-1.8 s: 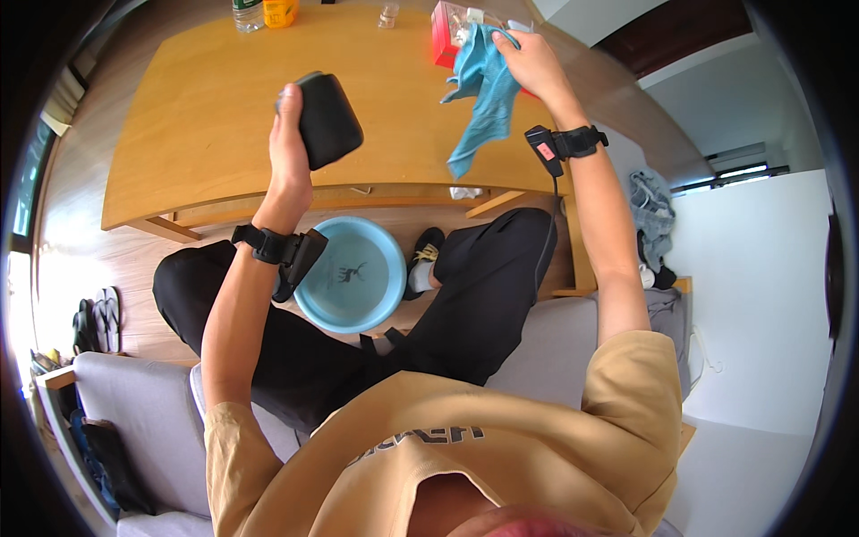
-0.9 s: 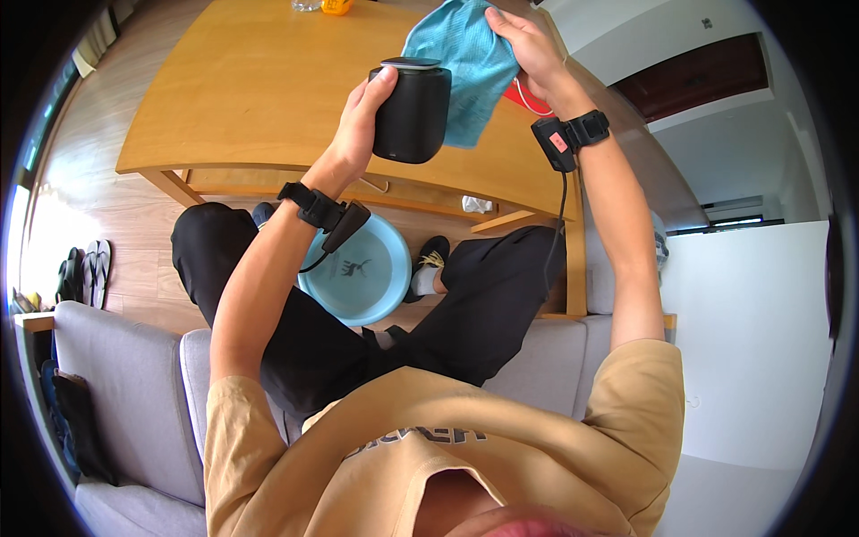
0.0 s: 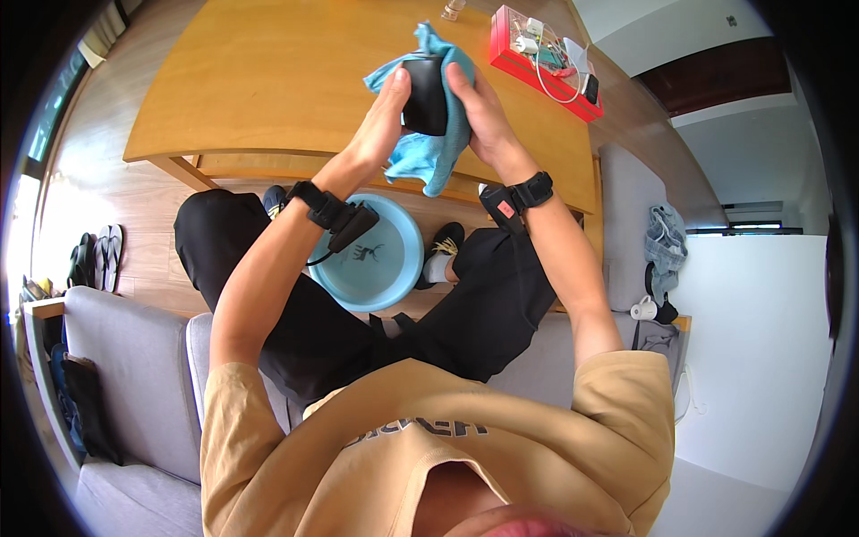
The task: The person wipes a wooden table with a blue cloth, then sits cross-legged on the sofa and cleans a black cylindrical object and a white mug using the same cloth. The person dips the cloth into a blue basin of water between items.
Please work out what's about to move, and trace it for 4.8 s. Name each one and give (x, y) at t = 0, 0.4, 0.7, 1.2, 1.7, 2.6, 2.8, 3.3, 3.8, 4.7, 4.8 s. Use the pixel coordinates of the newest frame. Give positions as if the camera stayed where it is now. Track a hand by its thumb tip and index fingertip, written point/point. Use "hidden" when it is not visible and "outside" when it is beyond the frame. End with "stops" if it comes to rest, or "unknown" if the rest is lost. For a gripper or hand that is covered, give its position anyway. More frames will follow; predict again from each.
black cylindrical speaker: (424, 95) (488, 113) (514, 107) (441, 124) (438, 105) (427, 122) (400, 111) (440, 116) (426, 118) (436, 115) (435, 115)
blue cloth: (438, 124) (438, 152) (453, 138) (440, 155) (453, 114) (424, 131) (405, 117) (454, 130) (430, 126) (443, 124) (442, 126)
left hand: (406, 69)/(417, 64) (396, 96)/(391, 84) (421, 148)/(429, 133) (399, 88)/(438, 91) (420, 80)/(419, 62) (419, 89)/(401, 97) (403, 86)/(372, 86) (450, 101)/(420, 68) (414, 82)/(407, 81) (423, 101)/(432, 84) (418, 97)/(426, 81)
right hand: (455, 66)/(436, 62) (536, 99)/(480, 81) (514, 142)/(486, 118) (485, 94)/(445, 90) (487, 91)/(458, 75) (447, 93)/(449, 84) (479, 112)/(453, 94) (458, 99)/(441, 92) (434, 107)/(435, 94) (454, 119)/(441, 104) (448, 122)/(437, 106)

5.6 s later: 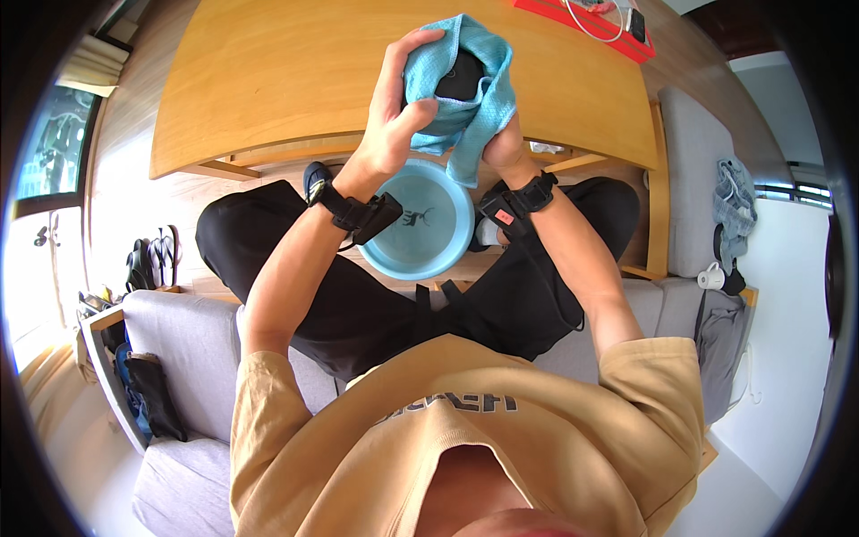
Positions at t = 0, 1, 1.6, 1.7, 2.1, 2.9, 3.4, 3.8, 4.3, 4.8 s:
black cylindrical speaker: (456, 83) (448, 91) (435, 91) (432, 79) (428, 71) (429, 76) (430, 77) (432, 77) (438, 80) (443, 81)
blue cloth: (463, 105) (464, 109) (443, 107) (440, 97) (433, 88) (429, 97) (435, 100) (432, 101) (437, 104) (442, 104)
left hand: (436, 106)/(440, 35) (417, 100)/(444, 41) (403, 55)/(409, 42) (402, 48)/(407, 35) (402, 50)/(411, 43) (399, 67)/(397, 68) (397, 63)/(372, 50) (386, 91)/(388, 80) (408, 75)/(399, 75) (417, 69)/(413, 49)
right hand: (493, 92)/(462, 65) (491, 78)/(469, 49) (463, 64)/(455, 55) (459, 55)/(451, 49) (436, 34)/(427, 28) (423, 98)/(426, 46) (425, 93)/(437, 45) (430, 92)/(430, 53) (446, 97)/(426, 60) (449, 94)/(428, 59)

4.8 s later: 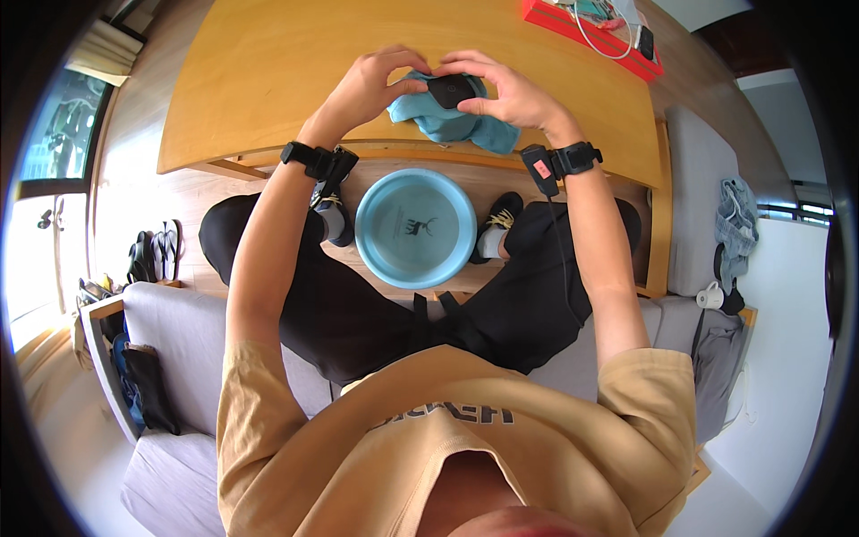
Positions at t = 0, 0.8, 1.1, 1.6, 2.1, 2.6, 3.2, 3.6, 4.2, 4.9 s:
blue cloth: (450, 117) (452, 118) (449, 119) (446, 122) (448, 125) (444, 104) (446, 102) (443, 106) (447, 100) (452, 105)
left hand: (426, 81)/(423, 61) (428, 119)/(413, 105) (417, 92)/(418, 63) (417, 89)/(432, 71) (419, 90)/(433, 77) (416, 60)/(426, 49) (424, 99)/(413, 78) (427, 98)/(412, 77) (419, 69)/(423, 66) (420, 73)/(430, 66)
right hand: (456, 108)/(437, 72) (438, 108)/(442, 65) (466, 93)/(451, 68) (467, 89)/(444, 74) (471, 88)/(449, 73) (461, 66)/(449, 54) (455, 103)/(465, 76) (459, 97)/(469, 80) (466, 64)/(450, 55) (472, 69)/(456, 60)

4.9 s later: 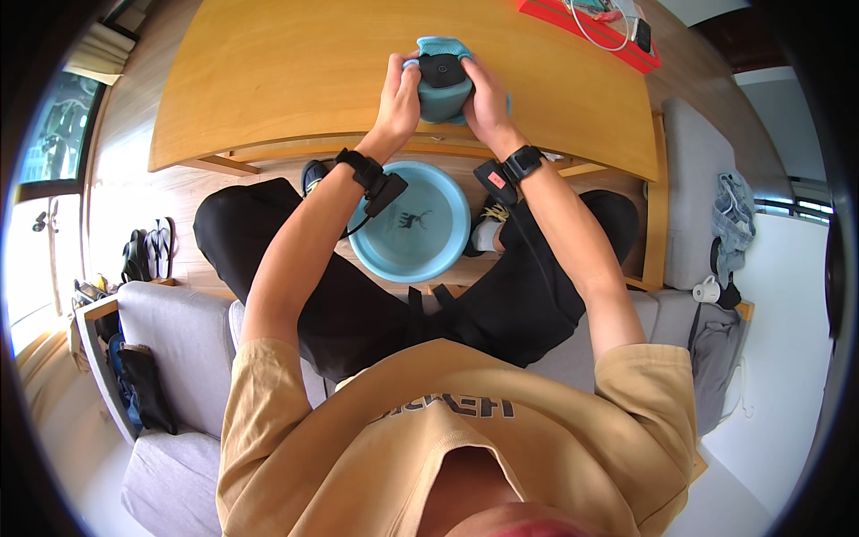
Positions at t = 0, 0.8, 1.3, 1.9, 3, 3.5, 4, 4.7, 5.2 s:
black cylindrical speaker: (442, 81) (448, 67) (452, 68) (444, 72) (430, 84) (439, 61) (429, 60) (474, 82) (458, 91)
blue cloth: (444, 97) (437, 72) (446, 75) (440, 70) (430, 91) (433, 78) (415, 74) (470, 81) (461, 97)
left hand: (412, 64)/(422, 57) (363, 68)/(376, 59) (471, 53)/(443, 33) (456, 53)/(439, 30) (392, 30)/(415, 11) (388, 50)/(407, 30) (358, 36)/(395, 30) (451, 68)/(428, 41) (467, 114)/(453, 79)
right hand: (465, 60)/(448, 51) (502, 37)/(451, 34) (497, 40)/(430, 39) (489, 47)/(422, 47) (452, 75)/(422, 58) (422, 81)/(451, 18) (411, 97)/(452, 19) (509, 54)/(467, 40) (497, 52)/(476, 69)

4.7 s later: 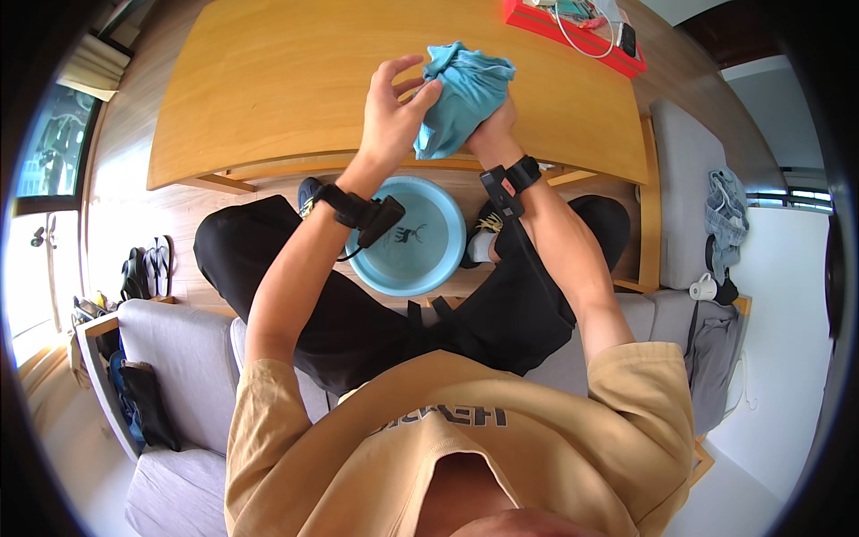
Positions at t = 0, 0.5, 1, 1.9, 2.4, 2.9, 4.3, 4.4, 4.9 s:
black cylindrical speaker: (464, 97) (449, 107) (420, 71) (430, 99) (423, 80) (416, 105) (410, 89) (406, 94) (398, 108)
blue cloth: (460, 95) (452, 112) (425, 77) (479, 79) (561, 66) (413, 89) (491, 73) (443, 68) (386, 81)
left hand: (441, 84)/(418, 58) (459, 129)/(443, 95) (453, 110)/(392, 61) (438, 97)/(430, 78) (456, 124)/(410, 52) (445, 134)/(411, 64) (431, 119)/(382, 55) (430, 122)/(382, 58) (418, 111)/(365, 63)
right hand: (497, 67)/(457, 55) (486, 66)/(465, 83) (448, 81)/(456, 31) (526, 59)/(498, 51) (607, 56)/(582, 31) (429, 98)/(411, 63) (490, 64)/(487, 55) (464, 85)/(462, 69) (430, 107)/(418, 85)

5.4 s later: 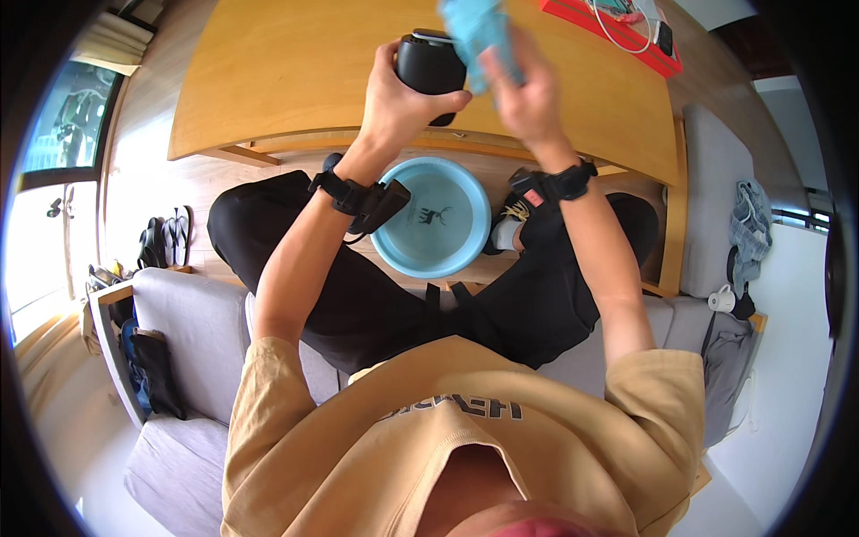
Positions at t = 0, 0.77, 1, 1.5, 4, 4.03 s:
black cylindrical speaker: (429, 75) (410, 71) (415, 67) (421, 73) outside outside
blue cloth: (478, 38) (532, 51) (403, 89) (500, 65) stops
left hand: (464, 97)/(418, 48) (351, 52)/(415, 49) (347, 52)/(422, 40) (353, 46)/(406, 37) (494, 210)/(484, 188) (491, 208)/(483, 188)
right hand: (499, 49)/(492, 35) (524, 37)/(515, 27) (437, 118)/(415, 86) (491, 48)/(521, 16) outside outside

